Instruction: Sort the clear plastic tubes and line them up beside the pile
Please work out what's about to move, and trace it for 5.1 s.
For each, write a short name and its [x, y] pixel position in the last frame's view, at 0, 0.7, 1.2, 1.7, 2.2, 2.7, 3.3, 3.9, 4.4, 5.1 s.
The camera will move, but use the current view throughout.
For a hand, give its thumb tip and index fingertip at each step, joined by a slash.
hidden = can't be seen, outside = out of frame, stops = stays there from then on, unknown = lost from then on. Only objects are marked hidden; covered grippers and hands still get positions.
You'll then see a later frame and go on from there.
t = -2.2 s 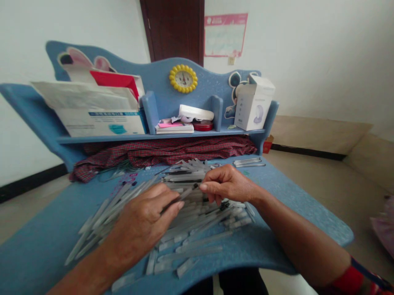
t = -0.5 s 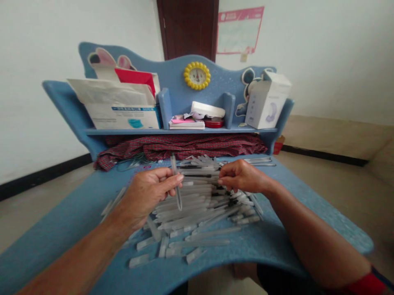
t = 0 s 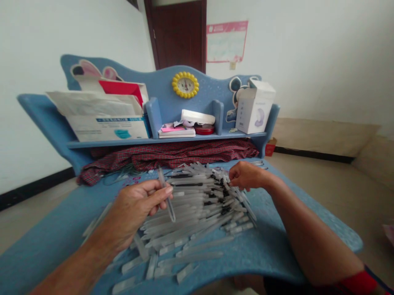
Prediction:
clear plastic pen tube: [167, 195] [157, 189] [152, 188] [151, 188] [145, 182] [147, 184] [157, 187] [157, 186] [141, 181] [139, 183]
left hand: [173, 190]/[172, 197] [163, 182]/[164, 188] [157, 180]/[159, 188] [154, 179]/[157, 187] [145, 176]/[145, 177] [144, 177]/[146, 179] [159, 181]/[160, 183] [158, 181]/[160, 181] [144, 175]/[144, 179] [143, 177]/[145, 183]
right hand: [233, 185]/[235, 188] [223, 184]/[223, 187] [216, 189]/[215, 186] [215, 184]/[220, 189] [219, 176]/[226, 181] [213, 179]/[221, 184] [212, 182]/[216, 184] [218, 190]/[222, 192] [193, 202]/[191, 203] [182, 201]/[183, 204]

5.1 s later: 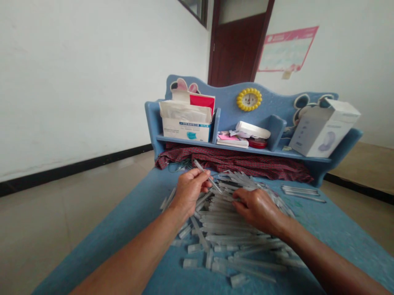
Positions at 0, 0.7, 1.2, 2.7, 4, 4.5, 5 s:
clear plastic pen tube: [207, 176] [214, 177] [216, 179] [229, 182] [261, 204] [307, 190] [308, 192]
left hand: [212, 172]/[211, 177] [214, 174]/[213, 176] [215, 176]/[215, 177] [230, 182]/[226, 184] unknown
right hand: [237, 202]/[236, 205] [239, 203]/[236, 203] [240, 202]/[237, 202] [241, 203]/[244, 209] [250, 208]/[244, 210] [307, 198]/[304, 197] [302, 192]/[297, 192]

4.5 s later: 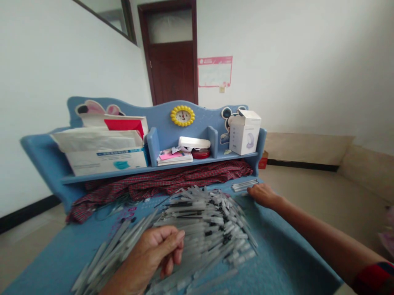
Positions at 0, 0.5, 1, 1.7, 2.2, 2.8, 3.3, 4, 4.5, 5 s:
clear plastic pen tube: hidden hidden hidden [208, 291] [208, 291] outside [193, 287] hidden hidden hidden
left hand: [188, 230]/[180, 253] [188, 233]/[180, 256] [186, 233]/[179, 253] [181, 230]/[175, 247] [186, 237]/[180, 252] [187, 242]/[181, 257] [190, 248]/[187, 256] [184, 257]/[186, 265] [174, 239]/[178, 239] [168, 233]/[172, 231]
right hand: [252, 195]/[251, 194] [249, 190]/[246, 191] [247, 201]/[247, 200] [252, 234]/[253, 237] outside outside [236, 294]/outside [214, 233]/[221, 235] [222, 218]/[228, 224] [234, 214]/[239, 221]

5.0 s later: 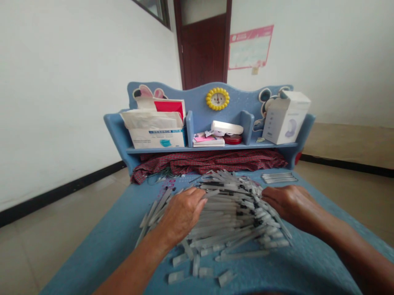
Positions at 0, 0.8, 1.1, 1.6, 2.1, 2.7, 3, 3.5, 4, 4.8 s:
clear plastic pen tube: hidden hidden [215, 214] [213, 201] [217, 206] [218, 202] [221, 205] [221, 208] [223, 207] [228, 219]
small black pen plug: hidden hidden hidden hidden hidden hidden hidden hidden [257, 215] [253, 203]
left hand: [204, 200]/[206, 200] [219, 213]/[221, 214] [224, 215]/[227, 218] [221, 204]/[222, 202] [222, 203]/[225, 208] [221, 203]/[223, 203] [223, 207]/[224, 209] [225, 211]/[226, 212] [227, 213]/[226, 217] [233, 227]/[231, 237]
right hand: [266, 197]/[271, 204] [252, 201]/[253, 205] [239, 205]/[238, 201] [281, 232]/[287, 243] [282, 241]/[283, 246] [295, 226]/[295, 230] [288, 225]/[291, 233] [268, 219]/[268, 222] [264, 219]/[259, 220] [256, 206]/[249, 204]

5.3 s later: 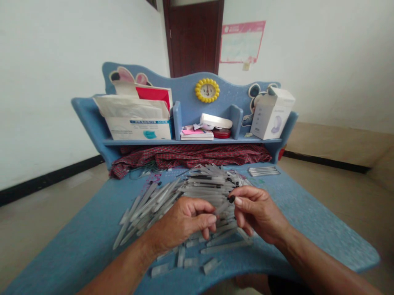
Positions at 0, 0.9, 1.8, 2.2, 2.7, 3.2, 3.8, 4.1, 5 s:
clear plastic pen tube: [212, 213] [215, 216] [213, 217] [210, 212] [206, 208] [206, 209] [206, 210] [209, 207] [200, 203]
left hand: [220, 220]/[218, 230] [220, 222]/[217, 232] [218, 227]/[214, 236] [212, 218]/[210, 229] [209, 213]/[207, 225] [209, 212]/[207, 224] [209, 214]/[209, 221] [210, 213]/[210, 219] [210, 203]/[208, 202]
right hand: [234, 200]/[229, 200] [235, 209]/[235, 211] [237, 216]/[246, 225] [231, 212]/[230, 208] [224, 203]/[226, 204] [225, 197]/[233, 209] [225, 201]/[228, 208] [225, 204]/[229, 208] [280, 230]/[278, 233]

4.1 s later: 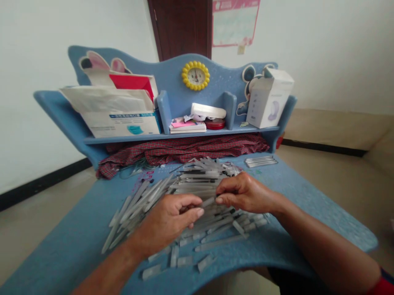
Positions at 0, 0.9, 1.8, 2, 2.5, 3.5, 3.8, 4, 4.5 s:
clear plastic pen tube: [200, 206] [189, 203] [195, 201] [194, 200] [194, 199] [196, 200] [198, 202] [200, 204] [196, 204]
small black pen plug: hidden hidden hidden [197, 175] [191, 170] [174, 173] [178, 175] [177, 178] [168, 181]
left hand: [201, 212]/[202, 217] [199, 203]/[198, 201] [200, 201]/[197, 204] [200, 200]/[196, 203] [199, 198]/[196, 202] [196, 195]/[197, 194] [199, 199]/[199, 197] [202, 201]/[199, 199] [199, 202]/[197, 202]
right hand: [217, 202]/[222, 206] [277, 222]/[274, 225] [274, 218]/[272, 219] [272, 217]/[270, 216] [269, 222]/[268, 224] [231, 236]/[236, 247] [228, 236]/[234, 248] [228, 234]/[229, 244] [229, 231]/[221, 229]

